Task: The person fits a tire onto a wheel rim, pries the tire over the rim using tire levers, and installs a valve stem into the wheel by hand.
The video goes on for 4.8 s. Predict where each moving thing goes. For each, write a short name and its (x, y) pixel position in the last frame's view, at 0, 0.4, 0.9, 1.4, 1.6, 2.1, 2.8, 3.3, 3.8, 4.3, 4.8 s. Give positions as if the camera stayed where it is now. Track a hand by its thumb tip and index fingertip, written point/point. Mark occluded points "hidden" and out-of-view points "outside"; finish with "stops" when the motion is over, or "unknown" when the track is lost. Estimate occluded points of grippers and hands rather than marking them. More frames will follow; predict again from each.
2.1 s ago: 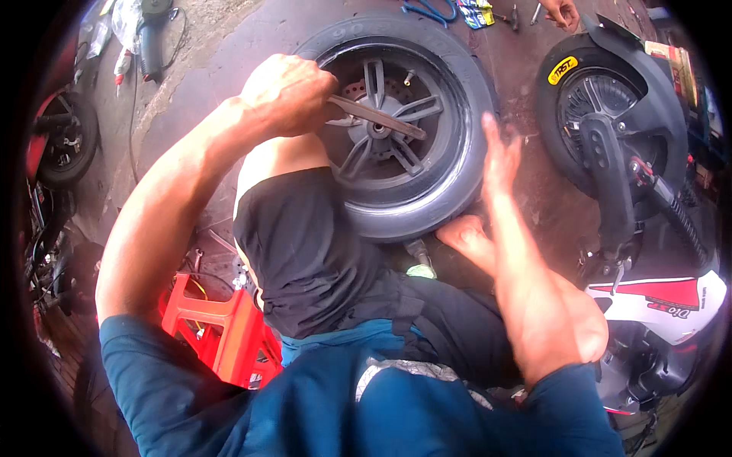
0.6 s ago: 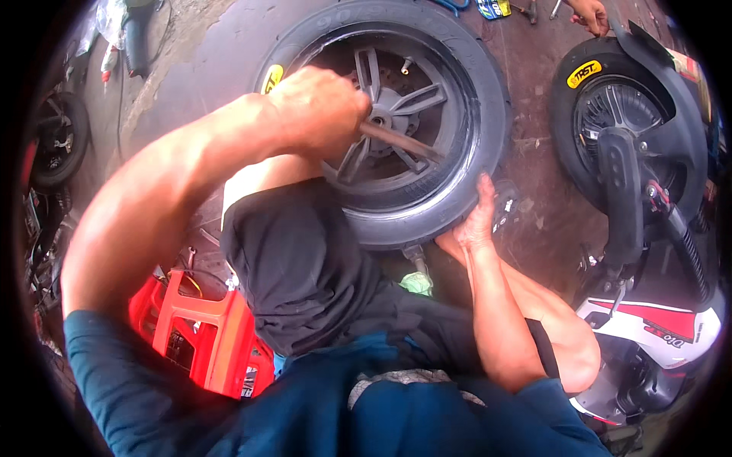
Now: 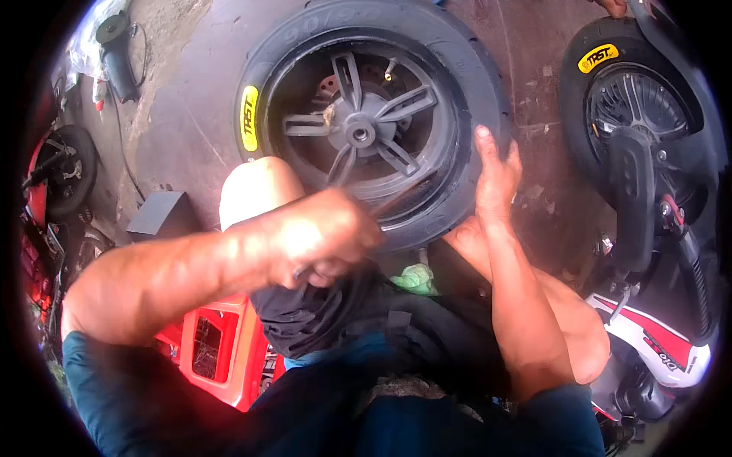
scooter wheel with black tire: (371, 128) (378, 131) (369, 132) (378, 115) (372, 124) (367, 131) (359, 129) (355, 134) (357, 128) (361, 134) (367, 117)
flat steel tire lever: (389, 205) (440, 232) (428, 235) (432, 149) (442, 177) (442, 236) (439, 224) (427, 232) (347, 202) (211, 166) (251, 179)
left hand: (370, 245)/(369, 254) (444, 280)/(442, 284) (420, 264)/(415, 266) (410, 180)/(408, 177) (428, 219)/(423, 235) (454, 288)/(450, 285) (466, 263)/(456, 267) (429, 272)/(418, 264) (245, 207)/(256, 201) (159, 233)/(151, 234) (212, 219)/(194, 208)
right hand: (484, 132)/(495, 128) (478, 146)/(492, 139) (476, 131)/(491, 132) (469, 129)/(482, 123) (467, 131)/(480, 125) (466, 129)/(476, 124) (451, 125)/(481, 124) (454, 133)/(479, 130) (460, 127)/(487, 131) (470, 128)/(505, 133) (452, 192)/(437, 163)

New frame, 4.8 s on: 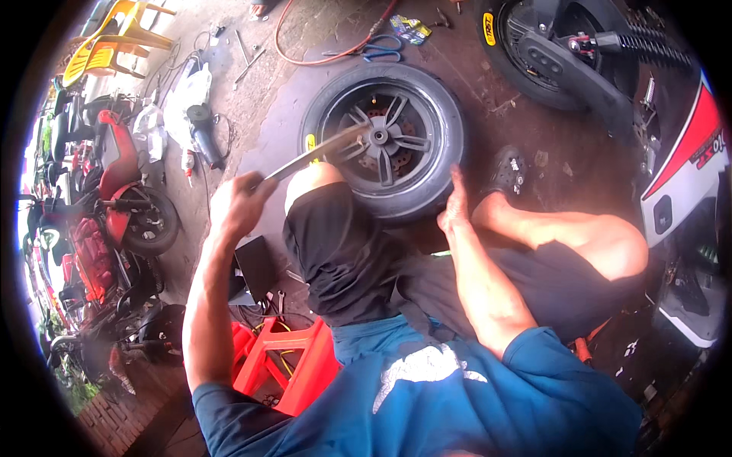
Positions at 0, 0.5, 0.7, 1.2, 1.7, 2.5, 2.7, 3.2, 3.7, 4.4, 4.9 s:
flat steel tire lever: (311, 154) (374, 157) (378, 157) (380, 159) (377, 163) (391, 200) (398, 203) (376, 185) (389, 157) (380, 173) (407, 176)
left hand: (285, 176)/(272, 181) (341, 147)/(332, 147) (345, 145)/(337, 145) (355, 145)/(350, 140) (337, 156)/(328, 158) (381, 219)/(376, 224) (387, 235)/(385, 233) (345, 179)/(335, 178) (368, 144)/(356, 137) (363, 190)/(354, 196) (404, 195)/(398, 206)
right hand: (459, 166)/(451, 167) (468, 164)/(453, 166) (468, 163)/(455, 164) (471, 167)/(455, 172) (424, 89)/(459, 78) (427, 91)/(456, 89) (429, 92)/(457, 88) (430, 92)/(458, 87) (431, 90)/(460, 86) (416, 102)/(439, 70) (403, 101)/(423, 73)

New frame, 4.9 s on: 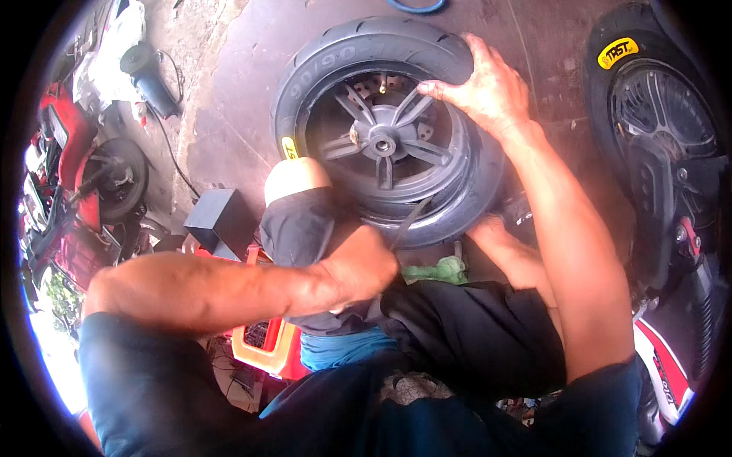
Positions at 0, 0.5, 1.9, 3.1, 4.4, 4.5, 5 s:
flat steel tire lever: (404, 228) (410, 243) (403, 162) (426, 250) (396, 155) (398, 154) (418, 238)
left hand: (393, 269)/(386, 272) (402, 284)/(397, 283) (377, 152)/(368, 138) (431, 291)/(421, 290) (369, 136)/(359, 128) (368, 149)/(359, 144) (417, 288)/(412, 298)

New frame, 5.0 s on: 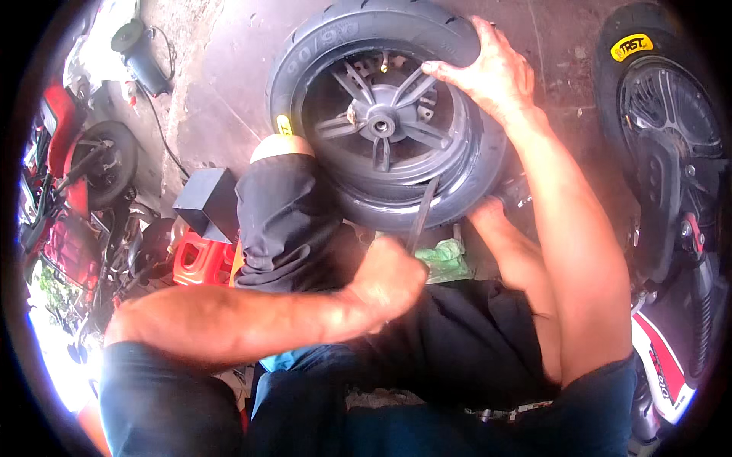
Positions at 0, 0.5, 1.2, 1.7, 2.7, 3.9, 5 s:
scooter wheel with black tire: (385, 118) (386, 119) (380, 115) (378, 126) (361, 142) (363, 133) (363, 133)
flat steel tire lever: (420, 222) (428, 235) (436, 221) (395, 228) (387, 225) (207, 155) (251, 168)
left hand: (418, 274)/(412, 285) (429, 280)/(421, 279) (447, 265)/(438, 261) (358, 256)/(357, 244) (388, 258)/(382, 249) (239, 187)/(234, 186) (223, 170)/(211, 165)
right hand: (427, 69)/(477, 15) (430, 69)/(473, 15) (409, 55)/outside (408, 57)/outside (491, 113)/(495, 120) (517, 33)/(536, 28) unknown

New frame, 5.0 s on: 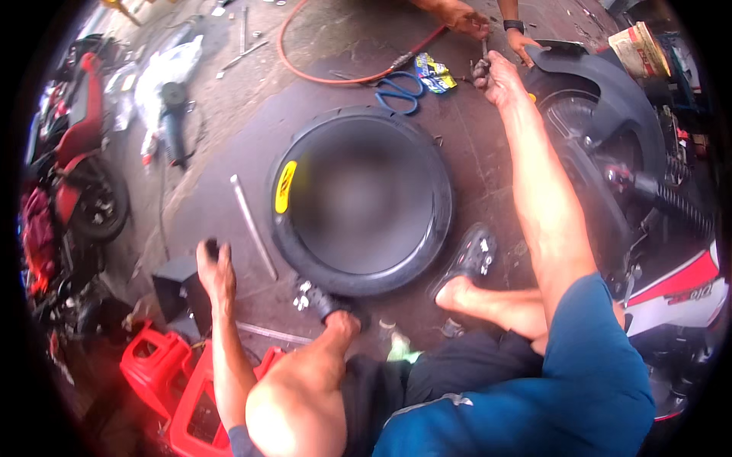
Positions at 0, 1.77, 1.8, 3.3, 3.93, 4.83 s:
scooter wheel with black tire: (360, 202) (360, 202) (360, 202) (360, 202) (349, 202) (372, 148)
long screwdriver with dark handle: (485, 55) (289, 295) (289, 294) hidden (324, 322) (333, 246)
left hand: (225, 227)/(215, 221) (253, 343)/(241, 331) (253, 341)/(242, 329) (284, 261)/(278, 256) (324, 380)/(313, 371) (336, 296)/(318, 292)
right hand: (484, 52)/(480, 55) (384, 261)/(370, 239) (385, 259)/(371, 237) (365, 290)/(349, 261) (387, 158)/(415, 114) (424, 124)/(457, 92)

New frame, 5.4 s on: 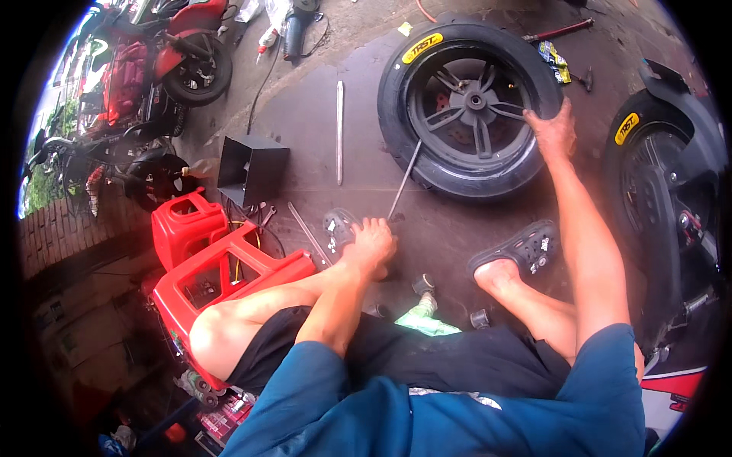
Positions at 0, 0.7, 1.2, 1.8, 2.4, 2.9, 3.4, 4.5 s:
scooter wheel with black tire: (472, 107) (477, 111) (476, 113) (476, 109) (478, 107) (472, 77) (476, 80) (483, 93)
flat steel tire lever: (340, 133) (339, 127) (465, 140) (502, 100) hidden hidden hidden hidden
long screwdriver with dark handle: (401, 187) (402, 207) (402, 207) hidden hidden hidden hidden hidden
left hand: (392, 231)/(382, 219) (329, 164)/(324, 164) (431, 175)/(417, 174) (466, 153)/(483, 139) (554, 170)/(552, 161) (585, 147)/(576, 143) (610, 168)/(607, 158) (633, 174)/(631, 166)
right hand: (529, 109)/(570, 95) (548, 101)/(577, 104) (549, 99)/(575, 115) (554, 104)/(573, 117) (555, 107)/(573, 120) (565, 103)/(579, 116) (557, 128)/(570, 122) (555, 127)/(565, 124)

